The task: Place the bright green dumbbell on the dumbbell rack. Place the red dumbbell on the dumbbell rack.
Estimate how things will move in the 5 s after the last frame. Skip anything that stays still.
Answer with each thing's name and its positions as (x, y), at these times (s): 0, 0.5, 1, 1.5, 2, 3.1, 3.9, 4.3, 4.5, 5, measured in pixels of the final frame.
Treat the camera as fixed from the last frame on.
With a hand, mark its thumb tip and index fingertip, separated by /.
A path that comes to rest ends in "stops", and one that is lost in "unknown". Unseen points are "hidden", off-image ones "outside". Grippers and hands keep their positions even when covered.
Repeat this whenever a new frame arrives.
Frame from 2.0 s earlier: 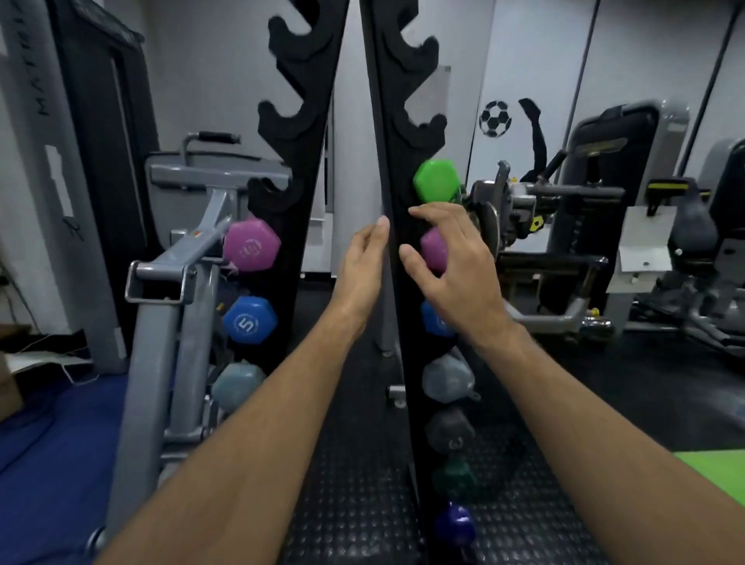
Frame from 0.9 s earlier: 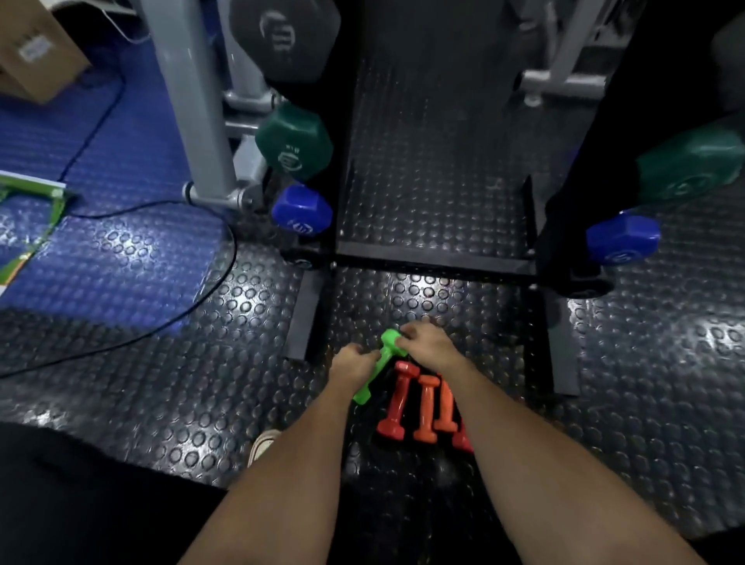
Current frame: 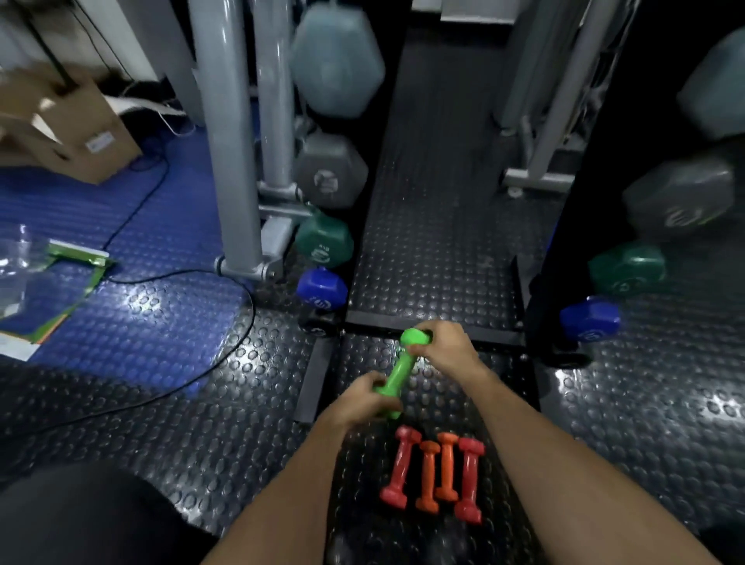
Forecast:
bright green dumbbell: (402, 370) (420, 256) hidden hidden hidden hidden hidden hidden hidden hidden
left hand: (399, 409)/(392, 389) (419, 306)/(414, 286) unknown
right hand: (410, 350)/(412, 340) (411, 212)/(422, 192) unknown

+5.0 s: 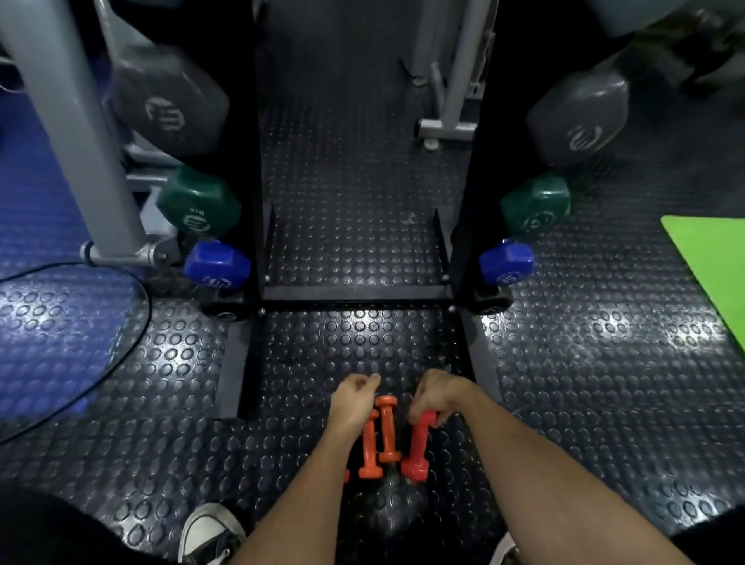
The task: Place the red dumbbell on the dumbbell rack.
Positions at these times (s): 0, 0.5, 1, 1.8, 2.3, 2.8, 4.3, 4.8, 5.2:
red dumbbell: (419, 444) (448, 293) hidden hidden hidden hidden hidden hidden hidden
red dumbbell: (346, 475) (346, 475) (346, 475) (346, 475) (346, 475) (346, 475) (346, 475) (339, 444) (334, 446)
left hand: (378, 373)/(374, 381) (429, 303)/(435, 321) outside unknown
right hand: (413, 422)/(420, 413) (446, 304)/(458, 282) unknown

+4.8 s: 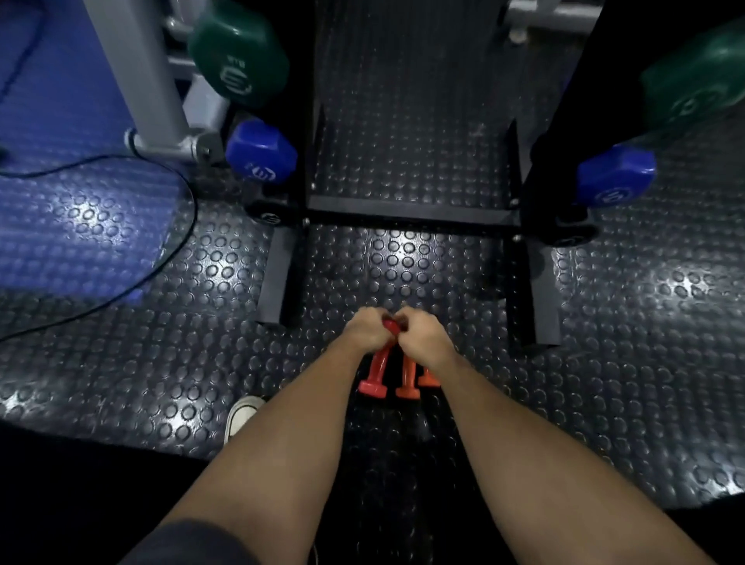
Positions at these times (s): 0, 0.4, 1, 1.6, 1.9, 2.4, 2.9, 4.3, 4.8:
red dumbbell: (381, 359) (375, 361) (375, 239) hidden hidden hidden hidden hidden hidden
left hand: (398, 338)/(396, 329) (387, 344)/(389, 325) (365, 241)/(356, 247) unknown
right hand: (400, 337)/(390, 326) (416, 320)/(405, 309) (393, 235)/(404, 219) outside unknown

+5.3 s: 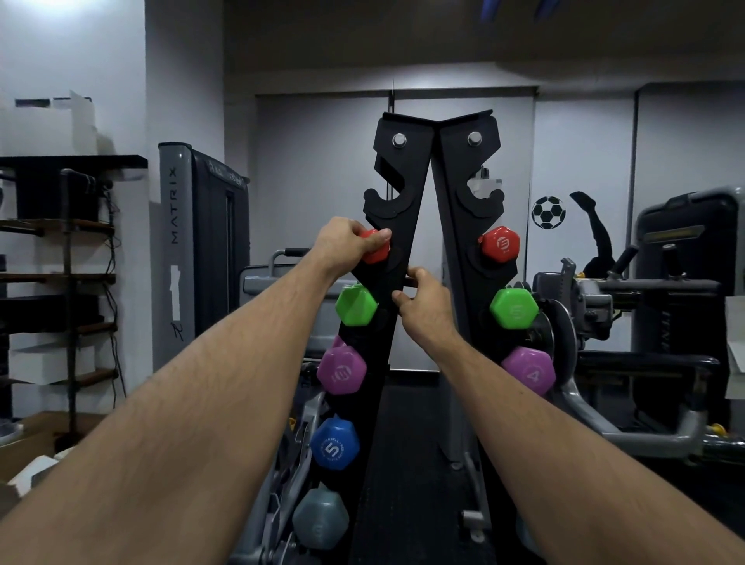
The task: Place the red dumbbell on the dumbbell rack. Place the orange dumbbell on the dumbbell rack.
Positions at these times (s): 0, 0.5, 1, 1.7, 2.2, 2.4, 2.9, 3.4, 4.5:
orange dumbbell: hidden hidden hidden outside outside outside outside outside (555, 176)
left hand: (391, 230)/(372, 248) (397, 229)/(361, 219) (392, 392)/(380, 376) outside outside outside outside outside (464, 204)/(445, 209)
right hand: (399, 290)/(404, 270) (389, 292)/(414, 259) (403, 420)/(437, 365) outside outside outside outside outside (543, 193)/(552, 168)

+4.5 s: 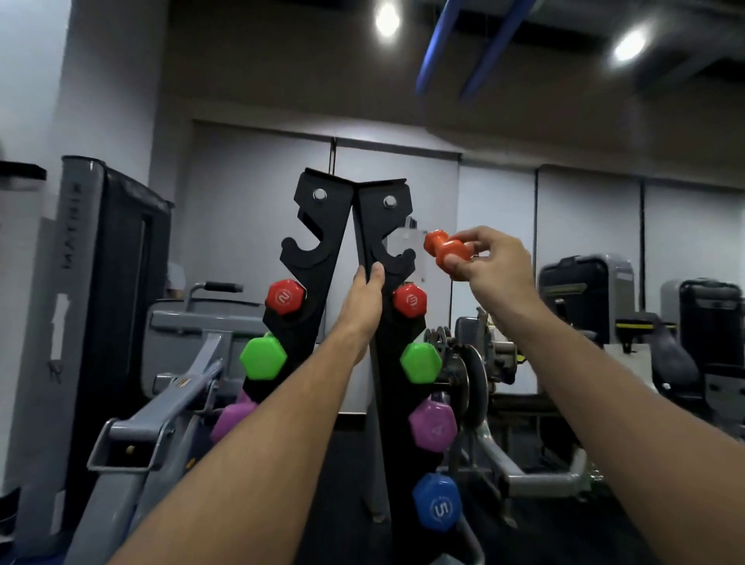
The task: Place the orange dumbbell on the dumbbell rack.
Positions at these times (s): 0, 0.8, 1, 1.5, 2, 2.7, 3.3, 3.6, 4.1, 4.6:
orange dumbbell: (446, 249) (399, 241) (397, 241) (397, 243) stops
left hand: (376, 261)/(361, 262) (374, 257)/(372, 258) (376, 258)/(372, 257) (378, 258)/(371, 258) (374, 258)/(367, 258) (378, 279)/(364, 279) (364, 440)/(361, 422) outside outside outside
right hand: (442, 260)/(449, 239) (395, 242)/(397, 230) (393, 244)/(395, 231) (389, 245)/(393, 234) (389, 245)/(401, 230) (401, 257)/(411, 236) (410, 441)/(417, 409) outside outside outside

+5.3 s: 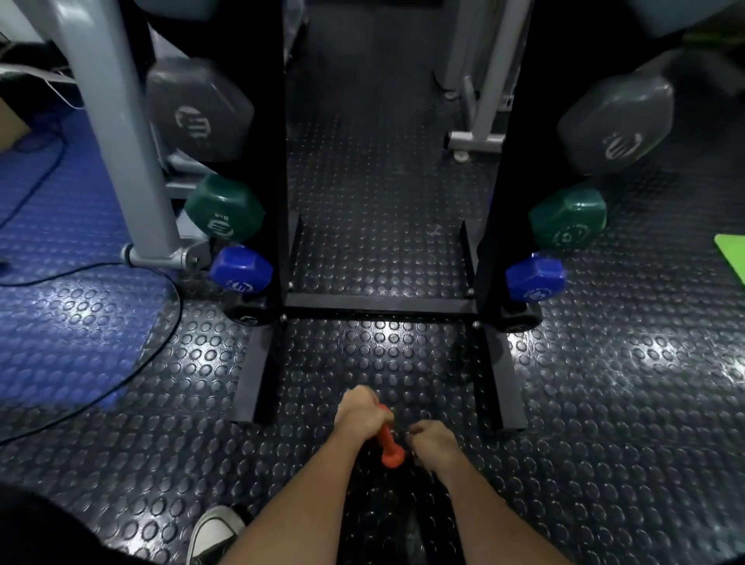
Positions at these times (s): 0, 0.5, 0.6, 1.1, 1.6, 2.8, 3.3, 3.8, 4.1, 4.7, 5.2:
orange dumbbell: (387, 439) (392, 335) (393, 309) hidden hidden hidden hidden hidden hidden hidden hidden
left hand: (391, 419)/(384, 413) (397, 343)/(396, 352) (400, 322)/(399, 330) outside unknown
right hand: (411, 442)/(406, 441) (403, 320)/(412, 317) (404, 301)/(412, 290) outside unknown

